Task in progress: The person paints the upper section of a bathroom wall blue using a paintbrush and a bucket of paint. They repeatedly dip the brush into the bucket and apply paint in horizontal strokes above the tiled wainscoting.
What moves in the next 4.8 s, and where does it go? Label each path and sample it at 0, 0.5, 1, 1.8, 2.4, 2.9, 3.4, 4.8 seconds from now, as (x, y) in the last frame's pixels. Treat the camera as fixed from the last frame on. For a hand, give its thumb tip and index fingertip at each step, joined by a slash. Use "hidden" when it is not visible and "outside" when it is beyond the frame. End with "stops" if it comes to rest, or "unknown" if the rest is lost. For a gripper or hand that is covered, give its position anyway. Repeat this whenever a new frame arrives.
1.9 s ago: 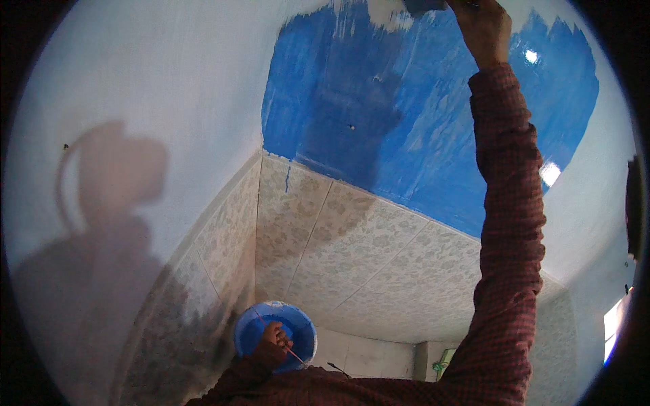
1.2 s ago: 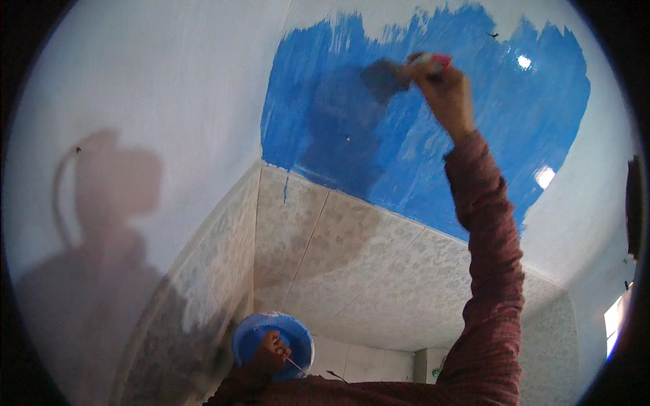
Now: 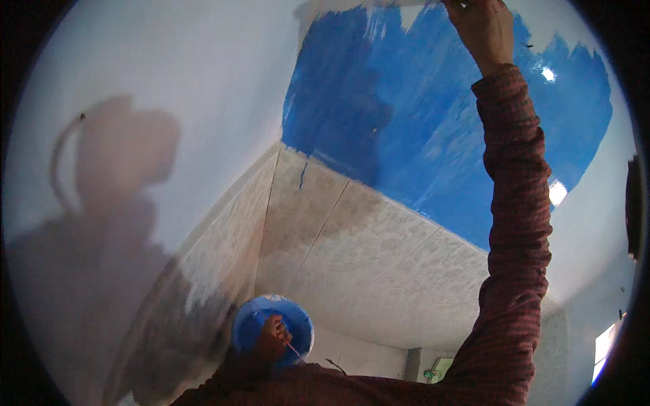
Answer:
paintbrush with red-tipped handle: (445, 2) (350, 117) (300, 133) (288, 133) (286, 130) (296, 136) (287, 129) (326, 147)
right hand: outside (350, 123)/(356, 110) (302, 137)/(305, 125) (288, 137)/(296, 130) (287, 136)/(292, 128) (297, 141)/(307, 134) (289, 137)/(290, 126) (327, 153)/(331, 145)

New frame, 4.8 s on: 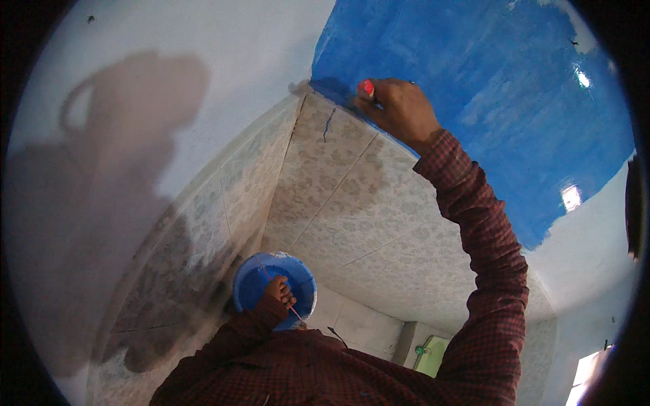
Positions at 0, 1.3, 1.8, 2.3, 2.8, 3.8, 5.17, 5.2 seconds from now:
paintbrush with red-tipped handle: (363, 95) (404, 125) (414, 133) (429, 143) (445, 153) (482, 178) (481, 142) (488, 136)
blue paint bucket: (275, 290) (282, 291) (283, 291) (285, 291) (286, 290) (290, 291) (283, 293) (283, 293)
left hand: (285, 277)/(279, 288) (292, 280)/(285, 289) (292, 279)/(286, 288) (294, 280)/(288, 288) (296, 278)/(289, 288) (299, 280)/(293, 289) (295, 294)/(290, 291) (295, 293)/(290, 292)
right hand: (363, 102)/(368, 94) (404, 128)/(412, 125) (415, 136)/(421, 132) (431, 145)/(436, 142) (444, 157)/(449, 151) (482, 183)/(489, 174) (487, 144)/(486, 137) (497, 134)/(495, 128)

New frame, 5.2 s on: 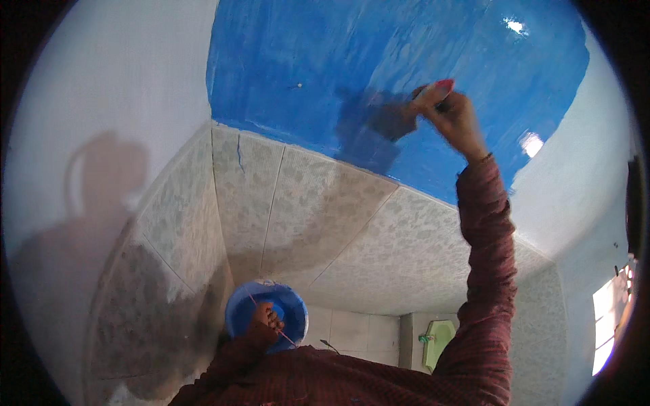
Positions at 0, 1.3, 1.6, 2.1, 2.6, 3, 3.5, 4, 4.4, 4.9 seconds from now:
paintbrush with red-tipped handle: (411, 110) (398, 75) (441, 4) outside outside outside outside outside outside outside
right hand: (420, 104)/(418, 98) (412, 66)/(409, 62) outside outside outside outside outside outside outside outside

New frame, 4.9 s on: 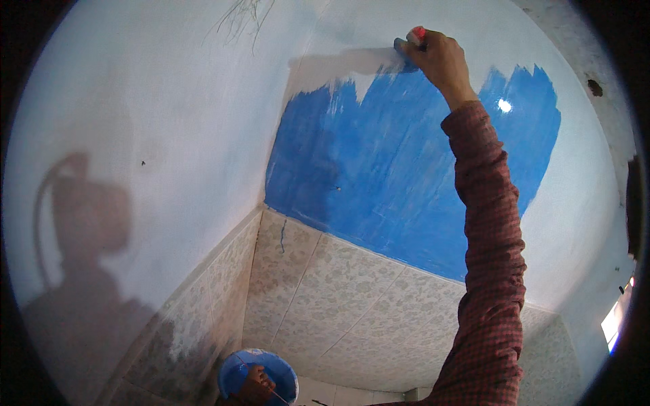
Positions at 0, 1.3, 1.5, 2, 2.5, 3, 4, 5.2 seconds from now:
paintbrush with red-tipped handle: (411, 43) (361, 93) (373, 75) (372, 83) (388, 39) (354, 89) (309, 121) (280, 195)
right hand: (407, 43)/(415, 39) (363, 102)/(362, 91) (372, 83)/(370, 72) (373, 73)/(380, 76) (391, 43)/(396, 43) (356, 89)/(361, 90) (312, 127)/(316, 121) (283, 211)/(277, 201)

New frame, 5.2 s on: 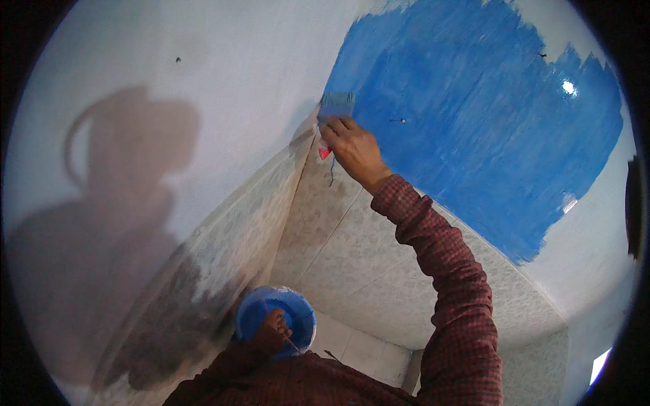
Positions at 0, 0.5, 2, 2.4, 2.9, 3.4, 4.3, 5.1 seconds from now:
paintbrush with red-tipped handle: (332, 122) (350, 117) (333, 152) (337, 142) (339, 143) (335, 141) (343, 107) (328, 140)
left hand: (286, 325)/(287, 318) (284, 312)/(279, 319) (286, 322)/(286, 322) (284, 313)/(279, 323) (285, 313)/(281, 322) (286, 319)/(287, 320) (288, 319)/(287, 323) (286, 312)/(283, 321)
right hand: (333, 140)/(327, 128) (350, 129)/(355, 110) (336, 181)/(339, 161) (340, 171)/(345, 150) (343, 165)/(345, 145) (342, 161)/(344, 140) (350, 132)/(352, 112) (333, 161)/(334, 141)

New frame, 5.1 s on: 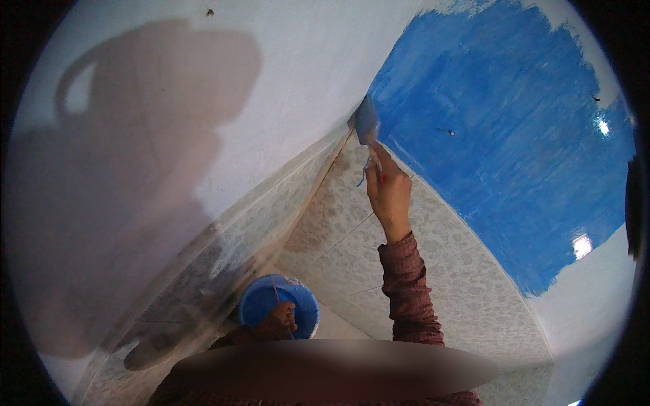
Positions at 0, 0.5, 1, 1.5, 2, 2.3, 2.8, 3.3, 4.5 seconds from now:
paintbrush with red-tipped handle: (372, 140) (379, 138) (436, 48) outside (395, 94) (375, 132) (476, 12) (431, 67) (447, 326)
blue paint bucket: (279, 310) (279, 310) (281, 312) (279, 314) (280, 314) (280, 312) (278, 314) (281, 313) (310, 333)
left hand: (292, 304)/(287, 311) (296, 317)/(295, 315) (295, 306)/(289, 314) (295, 308)/(289, 314) (290, 315)/(290, 312) (289, 310)/(288, 312) (290, 306)/(283, 313) (285, 308)/(280, 312) (301, 323)/(292, 330)
right hand: (374, 164)/(378, 143) (387, 155)/(386, 138) (452, 55)/(443, 48) outside (399, 122)/(401, 100) (380, 152)/(384, 130) (492, 21)/(483, 13) (439, 88)/(435, 74) (464, 336)/(459, 331)

